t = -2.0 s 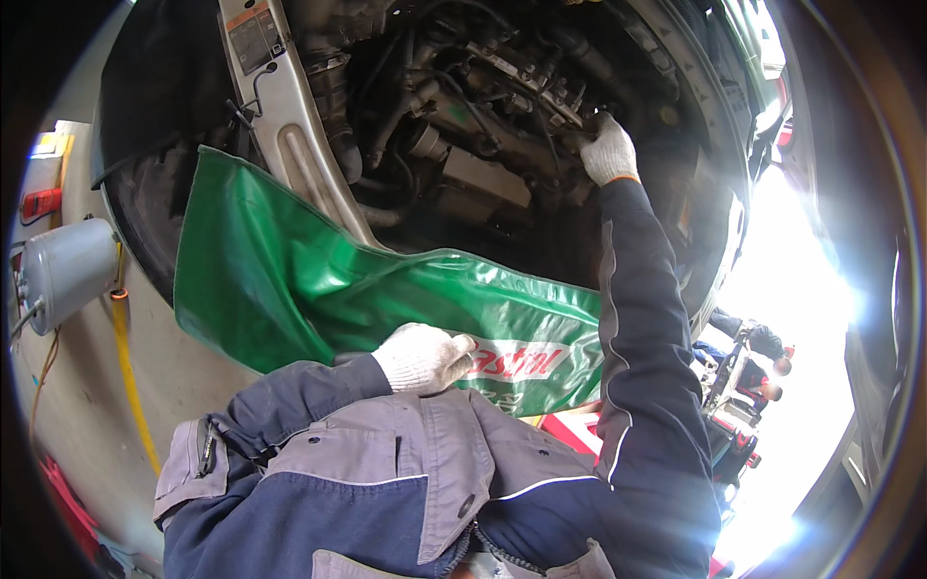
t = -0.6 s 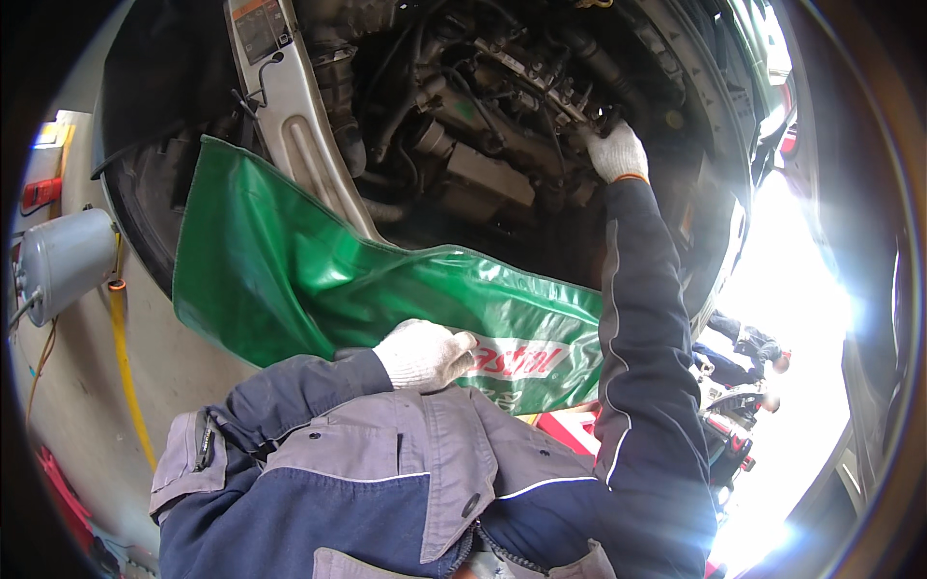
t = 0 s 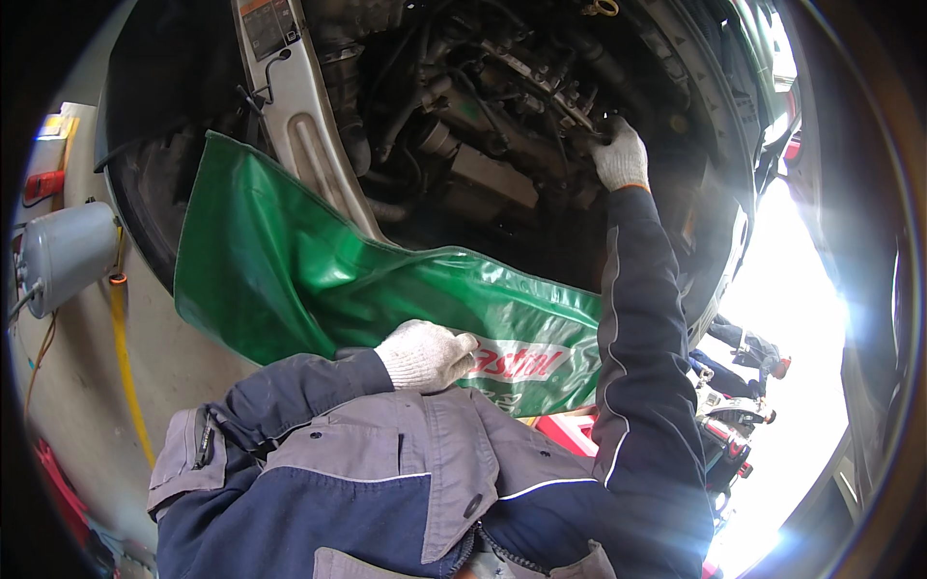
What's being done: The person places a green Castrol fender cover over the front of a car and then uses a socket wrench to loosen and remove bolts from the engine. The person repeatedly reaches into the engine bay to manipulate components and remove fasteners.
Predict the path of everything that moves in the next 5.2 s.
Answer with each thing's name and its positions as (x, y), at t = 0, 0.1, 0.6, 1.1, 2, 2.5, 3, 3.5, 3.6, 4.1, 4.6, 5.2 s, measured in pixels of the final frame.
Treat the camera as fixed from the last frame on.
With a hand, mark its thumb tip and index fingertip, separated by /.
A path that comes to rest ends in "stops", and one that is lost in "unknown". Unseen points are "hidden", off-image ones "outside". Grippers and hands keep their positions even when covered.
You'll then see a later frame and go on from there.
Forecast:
chrome socket extension bar: (607, 119) (607, 119) (606, 119) (607, 119) (608, 120) (606, 121) (595, 125) hidden hidden hidden (588, 97) (589, 96)
right hand: (587, 125)/(600, 128) (599, 136)/(614, 140) (587, 126)/(599, 123) (599, 130)/(613, 130) (592, 134)/(603, 130) (595, 132)/(607, 133) (586, 126)/(595, 123) (548, 104)/(563, 103) (544, 102)/(561, 103) (544, 105)/(563, 94) (562, 113)/(582, 117) (550, 101)/(567, 102)

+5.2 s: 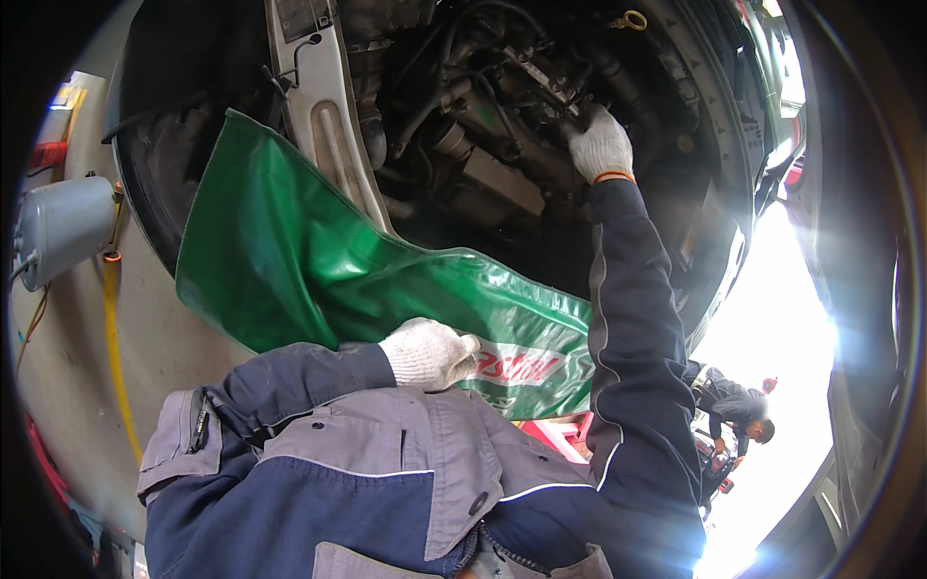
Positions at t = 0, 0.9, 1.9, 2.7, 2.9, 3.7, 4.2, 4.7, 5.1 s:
chrome socket extension bar: (603, 110) (604, 109) (604, 113) (606, 109) hidden hidden hidden (576, 228) (485, 347)
left hand: (474, 368)/(462, 353) (474, 369)/(462, 354) (475, 367)/(465, 353) (473, 364)/(466, 351) (473, 363)/(467, 351) (472, 363)/(468, 350) (472, 363)/(467, 348) (461, 360)/(468, 343) (454, 370)/(473, 364)
right hand: (565, 112)/(581, 115) (575, 121)/(596, 126) (580, 123)/(596, 128) (578, 130)/(593, 126) (572, 112)/(588, 113) (574, 118)/(590, 116) (573, 117)/(586, 119) (616, 235)/(604, 236) (502, 336)/(492, 335)

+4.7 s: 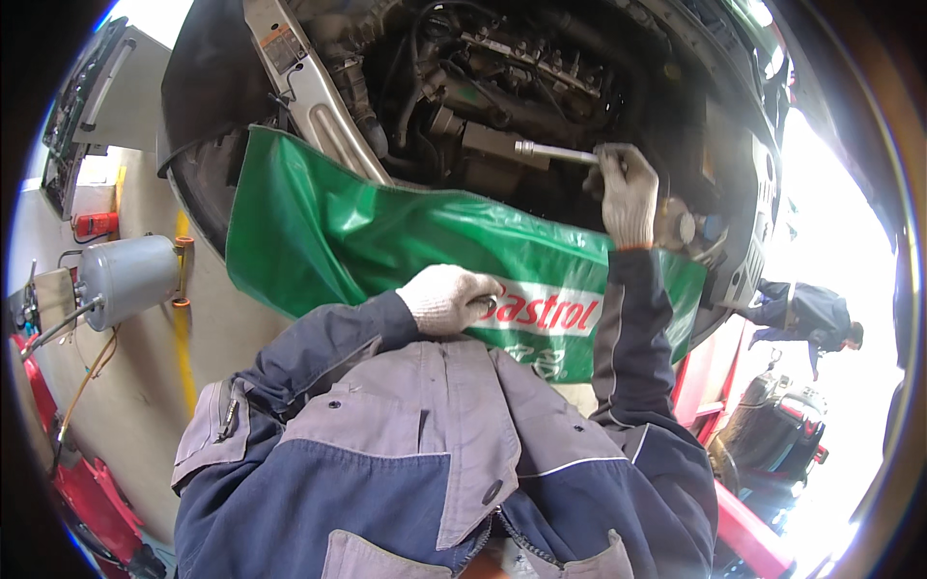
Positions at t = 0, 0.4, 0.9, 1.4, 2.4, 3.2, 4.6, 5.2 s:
chrome socket extension bar: (559, 152) (511, 291) (510, 303) stops
left hand: (489, 308)/(495, 293) (486, 322)/(504, 312) (496, 202)/(493, 194) (500, 88)/(489, 81) (484, 85)/(484, 81) (487, 90)/(487, 87) (486, 91)/(486, 88) (510, 81)/(493, 80)
right hand: (603, 151)/(595, 157) (530, 283)/(522, 285) (552, 264)/(560, 259) (569, 108)/(578, 114) (565, 85)/(569, 83) (537, 105)/(535, 97) (577, 71)/(577, 73) (627, 84)/(623, 91)

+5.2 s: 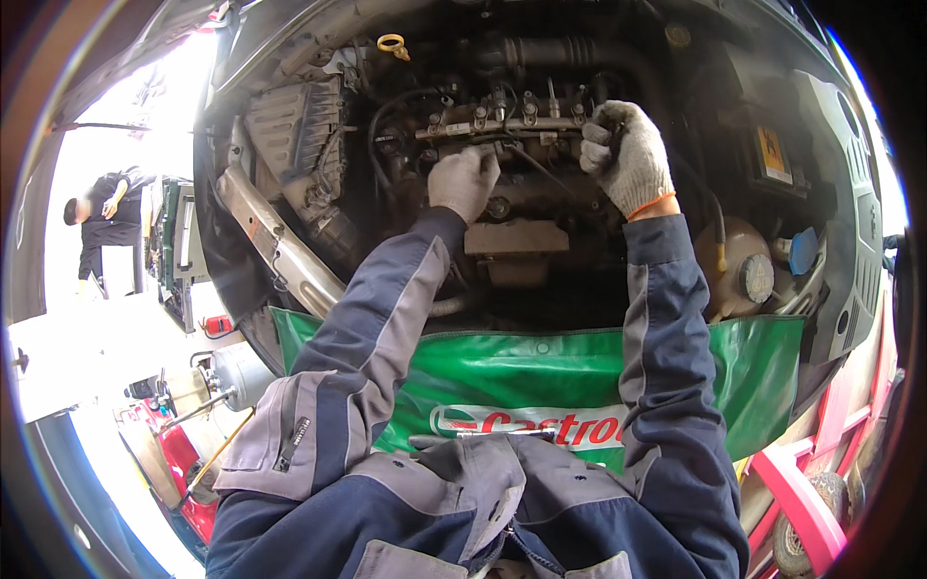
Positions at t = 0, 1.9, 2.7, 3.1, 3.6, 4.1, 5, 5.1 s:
small solenoid valve with black hose: (490, 146) (482, 150) (492, 199) (474, 198) (474, 191) (479, 156) stops
left hand: (492, 158)/(478, 163) (524, 224)/(525, 226) (484, 184)/(472, 189) (445, 156)/(431, 151) (443, 149)/(431, 156) (443, 152)/(433, 158) (444, 152)/(434, 149) (444, 152)/(433, 150)
right hand: (605, 100)/(602, 115) outside (529, 197)/(541, 195) (491, 194)/(498, 176) (505, 174)/(525, 166) (566, 156)/(603, 156) (564, 160)/(602, 148) (563, 160)/(601, 148)

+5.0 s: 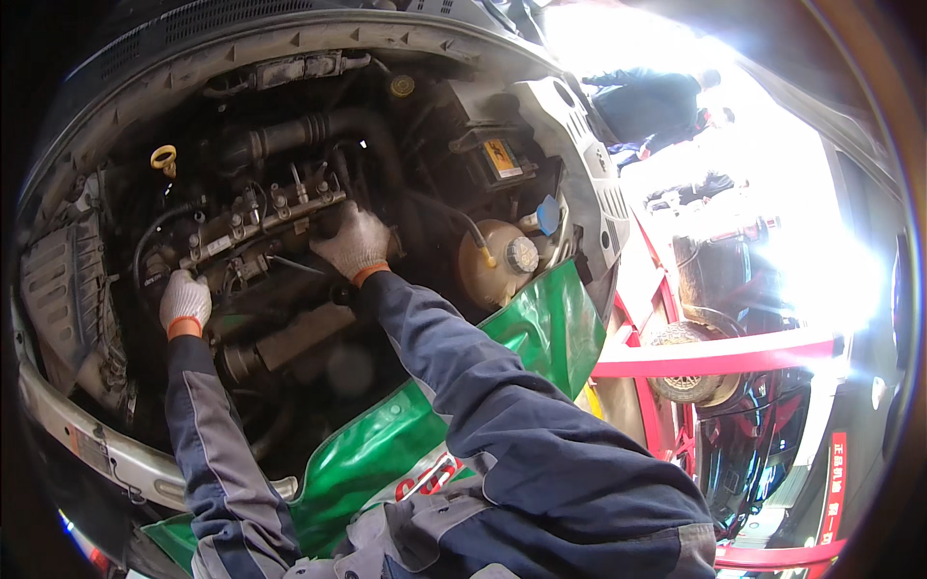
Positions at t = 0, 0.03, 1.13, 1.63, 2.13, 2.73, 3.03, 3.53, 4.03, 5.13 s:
left hand: (201, 276)/(189, 277) (200, 276)/(188, 278) (207, 276)/(203, 271) (209, 279)/(206, 268) (208, 277)/(206, 268) (208, 275)/(204, 266) (207, 276)/(205, 261) (206, 274)/(203, 266) (207, 276)/(199, 274) (261, 270)/(246, 248)
right hand: (316, 240)/(346, 215) (315, 240)/(346, 215) (310, 227)/(359, 197) (318, 242)/(346, 195) (316, 222)/(341, 188) (356, 254)/(374, 223) (363, 279)/(392, 237) (356, 284)/(395, 257) (348, 229)/(373, 218) (315, 238)/(297, 238)

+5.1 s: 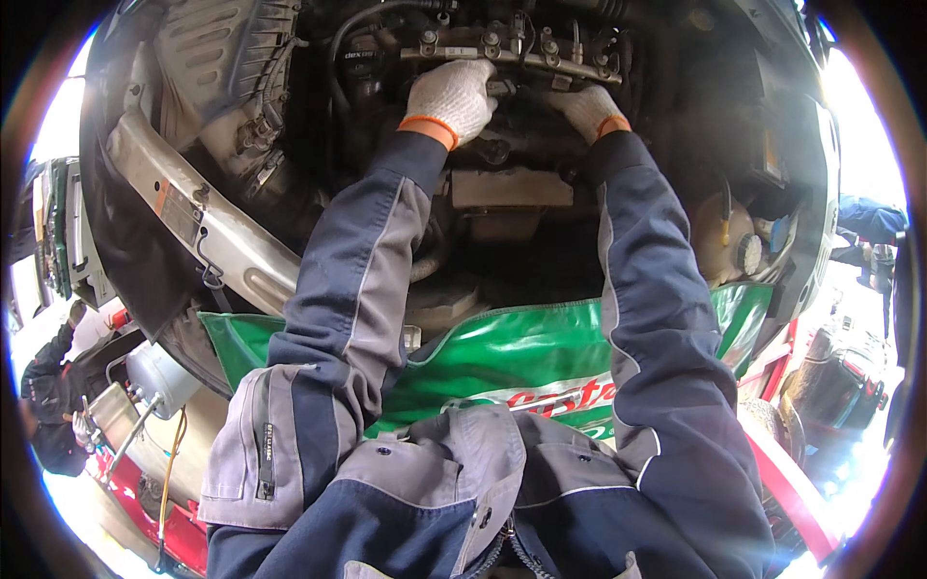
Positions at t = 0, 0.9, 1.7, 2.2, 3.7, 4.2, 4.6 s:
small solenoid valve with black hose: (498, 90) hidden hidden (476, 174) stops
left hand: (494, 102)/(483, 73) (504, 160)/(497, 143) (505, 163)/(494, 150) (444, 83)/(433, 82) (419, 87)/(413, 83) (421, 74)/(409, 79) (428, 122)/(420, 125)
right hand: (554, 104)/(533, 94) (548, 77)/(569, 91) (584, 165)/(615, 154) (572, 168)/(586, 169) (506, 79)/(518, 85) (496, 61)/(503, 56) (497, 84)/(492, 71)

